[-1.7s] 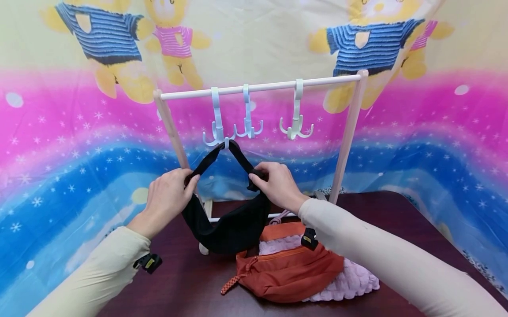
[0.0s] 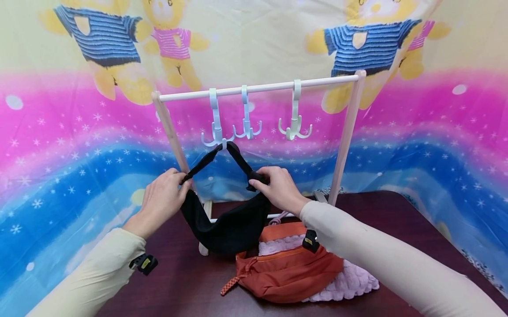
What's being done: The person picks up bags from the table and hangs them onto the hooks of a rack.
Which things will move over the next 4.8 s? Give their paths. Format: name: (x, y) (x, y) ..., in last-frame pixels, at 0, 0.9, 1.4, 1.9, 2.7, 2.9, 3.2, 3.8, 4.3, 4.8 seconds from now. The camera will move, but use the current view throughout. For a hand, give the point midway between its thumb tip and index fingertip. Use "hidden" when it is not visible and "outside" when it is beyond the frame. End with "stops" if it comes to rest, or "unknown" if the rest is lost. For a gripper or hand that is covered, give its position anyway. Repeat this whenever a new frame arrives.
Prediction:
right hand: (252, 181) (249, 181) (248, 182) (248, 182) (249, 183) (249, 183) (249, 184) (250, 186) (252, 189) (256, 193)

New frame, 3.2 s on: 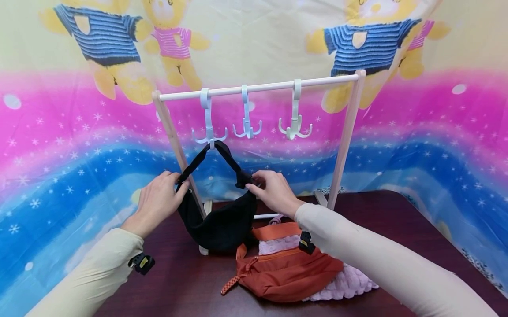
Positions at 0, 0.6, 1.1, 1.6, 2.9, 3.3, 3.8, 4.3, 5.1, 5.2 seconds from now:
left hand: (186, 180) (188, 181) (186, 183) (184, 185) (186, 201) (189, 205) (192, 209) (200, 215) (213, 225) (215, 226)
right hand: (249, 183) (250, 185) (252, 188) (256, 192) (269, 202) (274, 207) (276, 210) (279, 215) (283, 223) (284, 224)

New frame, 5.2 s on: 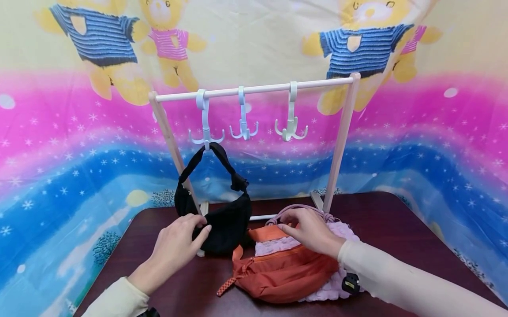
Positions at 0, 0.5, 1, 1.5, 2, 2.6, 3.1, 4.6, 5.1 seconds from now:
left hand: (211, 227) (216, 232) (224, 236) (229, 239) (237, 240) (246, 243) (251, 245) (242, 225) (240, 224)
right hand: (280, 225) (284, 227) (284, 228) (287, 231) (291, 231) (293, 232) (296, 230) (302, 222) (307, 218)

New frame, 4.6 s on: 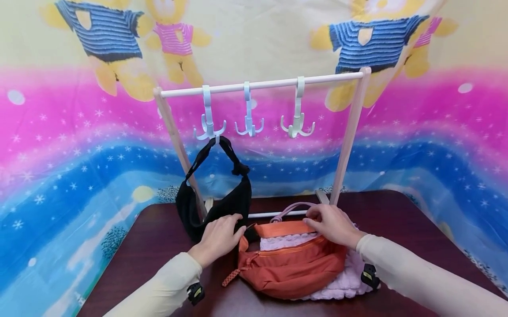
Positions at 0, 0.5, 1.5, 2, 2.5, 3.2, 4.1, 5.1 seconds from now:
left hand: (247, 222) (245, 221) (240, 216) (242, 217) (247, 219) (252, 230) (250, 233) (250, 234)
right hand: (307, 220) (313, 216) (319, 215) (318, 217) (318, 221) (322, 228) (324, 234) (324, 237)

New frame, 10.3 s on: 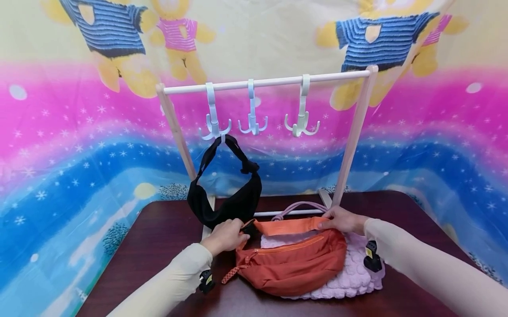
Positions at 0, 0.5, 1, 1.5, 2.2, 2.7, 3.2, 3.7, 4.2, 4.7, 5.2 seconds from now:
orange waist bag: (293, 265) (293, 264) (293, 265) (293, 264) (294, 263) (294, 263) (295, 263) (295, 261) (293, 255) (290, 252) (289, 251)
left hand: (248, 236) (247, 236) (245, 235) (242, 236) (240, 234) (241, 234) (242, 231) (241, 229) (240, 225) (237, 221) (235, 221)
right hand: (321, 229) (322, 227) (323, 225) (326, 221) (326, 217) (326, 215) (328, 213) (327, 207) (327, 202) (325, 199) (324, 198)

